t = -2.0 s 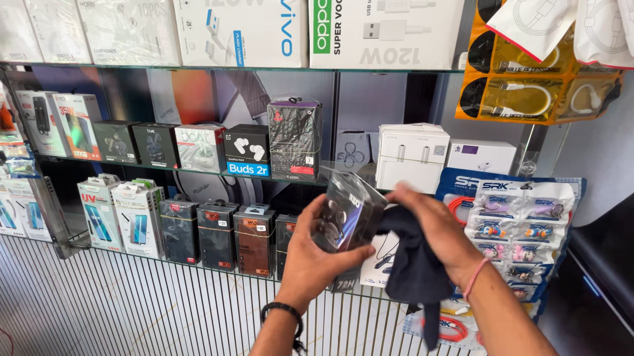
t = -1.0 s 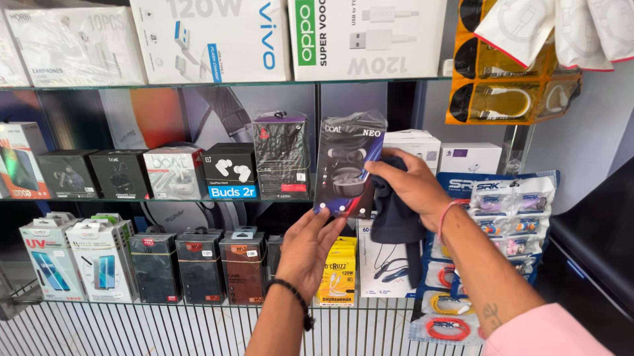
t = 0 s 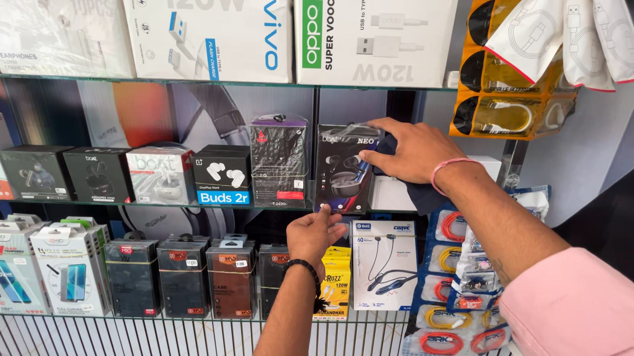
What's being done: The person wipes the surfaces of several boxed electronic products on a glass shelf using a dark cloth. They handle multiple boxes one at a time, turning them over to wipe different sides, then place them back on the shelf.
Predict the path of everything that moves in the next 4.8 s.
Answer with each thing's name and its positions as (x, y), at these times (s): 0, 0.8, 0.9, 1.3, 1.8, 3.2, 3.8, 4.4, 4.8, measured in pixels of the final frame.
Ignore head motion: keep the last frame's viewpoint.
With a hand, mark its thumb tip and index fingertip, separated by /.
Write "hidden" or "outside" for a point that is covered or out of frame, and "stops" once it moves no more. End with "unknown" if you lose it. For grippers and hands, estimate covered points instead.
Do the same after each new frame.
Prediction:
black boAt NEO earbuds box: (346, 168) (340, 165) (340, 165) (341, 165) (341, 166) (329, 161) stops
dark navy cloth: (421, 193) (414, 176) (416, 176) (417, 176) (415, 176) (431, 152) (397, 279) (367, 290) (377, 298)
bundle of purple and black boAt ECHO boxes: (279, 162) (279, 162) (279, 162) (279, 162) (279, 162) (279, 162) (279, 162) (293, 170) (278, 168)
left hand: (326, 205)/(335, 216) (339, 208)/(339, 218) (339, 209)/(340, 217) (339, 210)/(340, 217) (340, 210)/(341, 217) (321, 216)/(317, 226) (287, 146)/(228, 100) (285, 174)/(285, 123) (268, 174)/(273, 122)
right hand: (364, 157)/(371, 125) (363, 153)/(365, 123) (363, 153)/(365, 122) (365, 152)/(366, 122) (367, 153)/(365, 122) (368, 124)/(415, 109) (324, 249)/(351, 243) (321, 254)/(342, 263) (332, 262)/(349, 270)

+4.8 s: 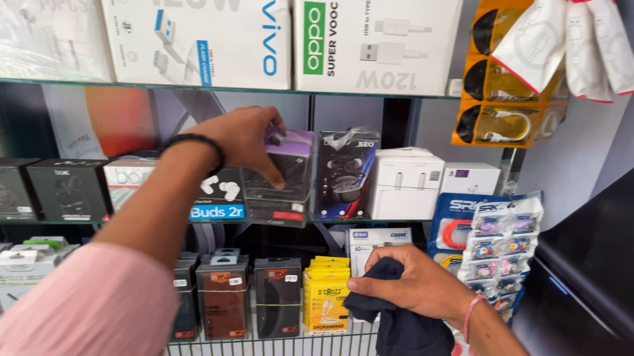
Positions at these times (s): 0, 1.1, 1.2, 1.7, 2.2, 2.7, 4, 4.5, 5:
dark navy cloth: (404, 321) (283, 228) (283, 222) (309, 245) (316, 263) (329, 251) (314, 283) (302, 266) (311, 298)
bundle of purple and black boAt ECHO boxes: (279, 178) (253, 221) (249, 220) (269, 226) (253, 225) (278, 250) (248, 249) (248, 240) (252, 233)
left hand: (277, 189)/(278, 130) (265, 217)/(252, 203) (266, 219)/(248, 204) (254, 217)/(239, 207) (235, 218)/(220, 204) (248, 233)/(276, 234) (214, 234)/(247, 235) (221, 227)/(246, 223) (219, 220)/(247, 217)
right hand: (352, 284)/(369, 291) (271, 219)/(276, 195) (283, 222)/(275, 193) (318, 222)/(316, 200) (316, 254)/(314, 233) (315, 227)/(315, 209) (304, 248)/(305, 251) (291, 262)/(301, 260) (323, 225)/(298, 236)

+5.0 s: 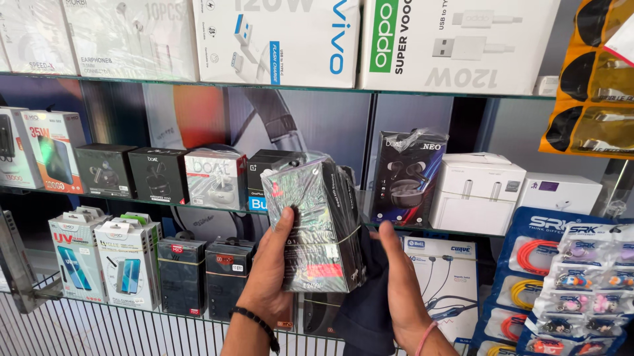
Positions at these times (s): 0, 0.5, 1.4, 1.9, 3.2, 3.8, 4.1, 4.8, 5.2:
dark navy cloth: (369, 302) (381, 324) (375, 310) (380, 297) (371, 329) (376, 342) (393, 317) (370, 285) (369, 306)
bundle of purple and black boAt ECHO boxes: (315, 227) (331, 218) (328, 243) (331, 249) (313, 228) (337, 228) (312, 223) (318, 249) (302, 236)
left hand: (286, 211)/(311, 212) (341, 221)/(310, 214) (316, 237)/(336, 237) (312, 242)/(335, 243) (274, 222)/(317, 211) (333, 230)/(333, 227) (299, 220)/(322, 224) (316, 245)/(328, 246) (292, 232)/(310, 235)
right hand: (387, 229)/(359, 236) (322, 266)/(368, 240) (358, 221)/(360, 211) (372, 206)/(376, 203) (383, 249)/(354, 254) (356, 278)/(362, 273) (407, 246)/(382, 241) (352, 236)/(353, 221) (376, 271)/(376, 256)

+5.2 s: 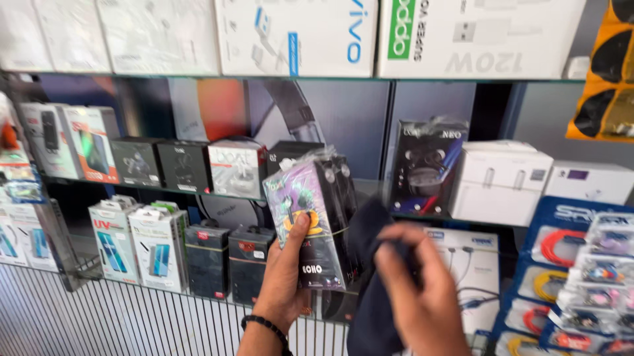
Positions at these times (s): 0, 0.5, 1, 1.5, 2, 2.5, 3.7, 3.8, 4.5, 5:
dark navy cloth: (376, 287) (359, 291) (342, 286) (332, 314) (425, 238) (383, 220) (402, 269) (398, 268) (404, 294) (401, 260)
bundle of purple and black boAt ECHO boxes: (311, 222) (303, 198) (312, 202) (342, 208) (346, 239) (336, 230) (338, 238) (334, 240) (343, 243) (339, 246)
left hand: (301, 217)/(319, 220) (281, 195)/(309, 200) (294, 202)/(321, 203) (322, 208)/(338, 208) (352, 256)/(316, 213) (358, 261)/(307, 213) (347, 267)/(296, 222) (348, 267)/(297, 224) (345, 278)/(306, 228) (346, 275)/(305, 228)
right hand: (383, 252)/(383, 238) (379, 253)/(372, 243) (379, 247)/(382, 232) (354, 277)/(356, 251) (421, 209)/(423, 189) (375, 217)/(365, 199) (386, 227)/(381, 217) (380, 230)/(376, 217) (380, 233)/(386, 227) (374, 223)/(372, 211)

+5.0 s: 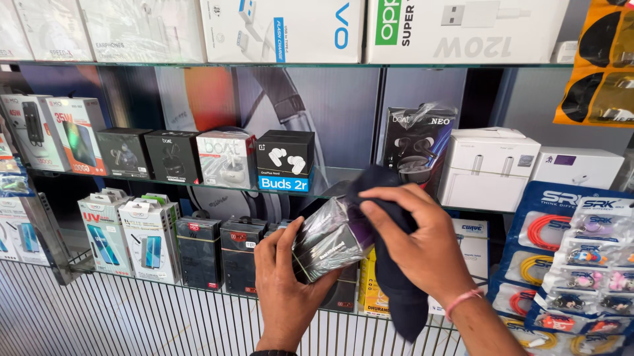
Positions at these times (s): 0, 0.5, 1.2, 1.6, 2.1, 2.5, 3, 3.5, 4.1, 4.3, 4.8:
dark navy cloth: (394, 252) (387, 270) (384, 266) (377, 255) (378, 256) (376, 251) (374, 243) (378, 228) (416, 186) (417, 183) (411, 187)
bundle of purple and black boAt ECHO boxes: (332, 237) (322, 224) (332, 171) (345, 157) (348, 156) (345, 152) stops
left hand: (339, 267)/(297, 220) (335, 256)/(277, 211) (339, 187)/(320, 177) (337, 191)/(305, 160) (337, 186)/(308, 159) (335, 181)/(309, 164) (333, 179)/(312, 161) (335, 183)/(311, 161) (340, 198)/(312, 167) stops
right hand: (367, 214)/(365, 202) (388, 189)/(380, 190) (353, 215)/(361, 186) (352, 197)/(358, 178) (355, 191)/(372, 172) (351, 193)/(377, 172) (353, 188)/(378, 166) (356, 170)/(374, 164) (360, 143)/(363, 104) (364, 140)/(363, 107) (365, 146)/(364, 104)

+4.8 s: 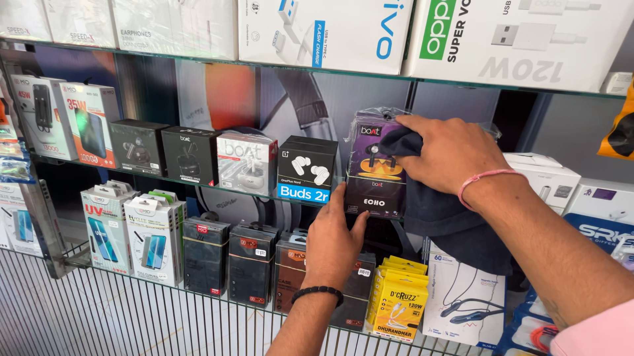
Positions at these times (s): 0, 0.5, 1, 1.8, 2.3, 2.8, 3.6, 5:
dark navy cloth: (448, 213) (448, 215) (447, 218) (439, 217) (440, 218) (457, 212) (482, 206) (430, 291)
black and blue OnePlus Buds 2r box: (305, 171) (305, 171) (305, 171) (305, 171) (305, 171) (305, 171) (305, 171) (307, 186)
left hand: (366, 216)/(341, 182) (366, 214)/(340, 181) (364, 215)/(338, 181) (352, 210)/(339, 182) (353, 210)/(339, 182) (354, 211)/(340, 181) (361, 210)/(336, 180) (284, 205)/(308, 153)
right hand: (403, 165)/(403, 121) (406, 172)/(403, 118) (402, 174)/(404, 121) (396, 169)/(402, 122) (394, 169)/(402, 121) (401, 157)/(421, 105) (446, 137)/(457, 124) (365, 233)/(381, 239)

